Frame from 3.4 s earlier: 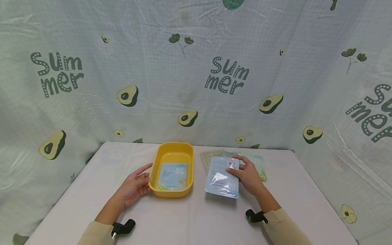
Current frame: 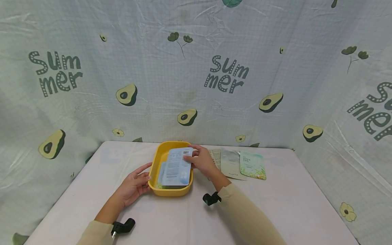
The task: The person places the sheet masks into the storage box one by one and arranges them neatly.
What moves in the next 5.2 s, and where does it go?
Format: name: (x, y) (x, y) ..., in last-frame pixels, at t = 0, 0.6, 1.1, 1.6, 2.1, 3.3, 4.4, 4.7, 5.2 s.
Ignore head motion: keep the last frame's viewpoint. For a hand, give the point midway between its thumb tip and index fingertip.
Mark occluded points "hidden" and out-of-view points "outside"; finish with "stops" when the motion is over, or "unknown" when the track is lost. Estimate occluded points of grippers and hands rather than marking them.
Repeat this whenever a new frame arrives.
light blue sheet mask packet with barcode: (178, 167) (173, 168) (172, 170) (173, 171) (172, 172) stops
right hand: (182, 152) (176, 153) (177, 156) (178, 157) (179, 158) (206, 156) (244, 154) (252, 151) (259, 151)

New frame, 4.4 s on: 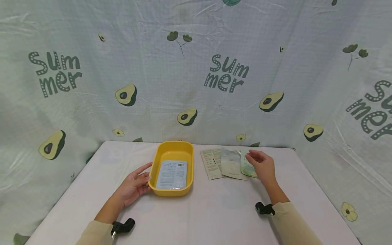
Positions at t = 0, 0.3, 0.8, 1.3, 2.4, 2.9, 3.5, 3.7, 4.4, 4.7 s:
right hand: (244, 153) (253, 151) (259, 150) (258, 153) (256, 156) (255, 157) (255, 158) stops

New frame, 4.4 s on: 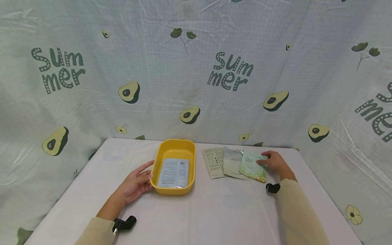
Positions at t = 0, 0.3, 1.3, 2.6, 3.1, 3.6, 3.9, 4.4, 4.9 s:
green floral sheet mask packet: (254, 166) (253, 167) (250, 171) (244, 171) (239, 176) (232, 178) (228, 179) (220, 178) (211, 177)
right hand: (257, 159) (256, 160) (254, 162) (251, 160) (245, 164) (238, 166) (233, 166) (225, 165) (217, 163)

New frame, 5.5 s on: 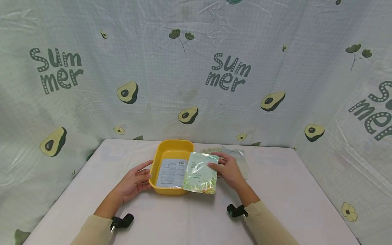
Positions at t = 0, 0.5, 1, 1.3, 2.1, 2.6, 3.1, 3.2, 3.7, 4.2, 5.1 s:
green floral sheet mask packet: (202, 173) (193, 170) (186, 168) (181, 167) (175, 167) (174, 169) (173, 169) (173, 169) (173, 169) (173, 173) (173, 173)
right hand: (207, 159) (199, 156) (192, 154) (186, 152) (179, 152) (177, 154) (178, 156) (179, 156) (181, 156) (185, 158) (208, 158)

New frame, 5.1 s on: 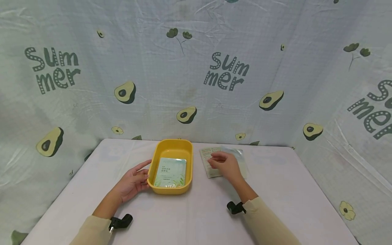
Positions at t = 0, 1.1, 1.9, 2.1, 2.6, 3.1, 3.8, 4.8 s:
right hand: (207, 158) (226, 156) (232, 151) stops

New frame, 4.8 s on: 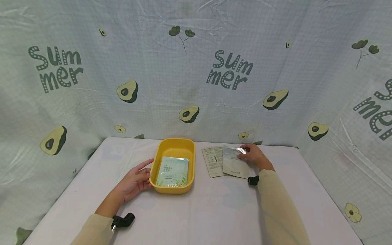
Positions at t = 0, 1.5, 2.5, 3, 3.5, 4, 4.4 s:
silver sheet mask packet: (235, 162) (235, 163) (234, 165) (231, 168) (229, 171) (224, 174) (220, 176)
right hand: (237, 152) (239, 150) (238, 153) (235, 154) (231, 156) (228, 157) (224, 159)

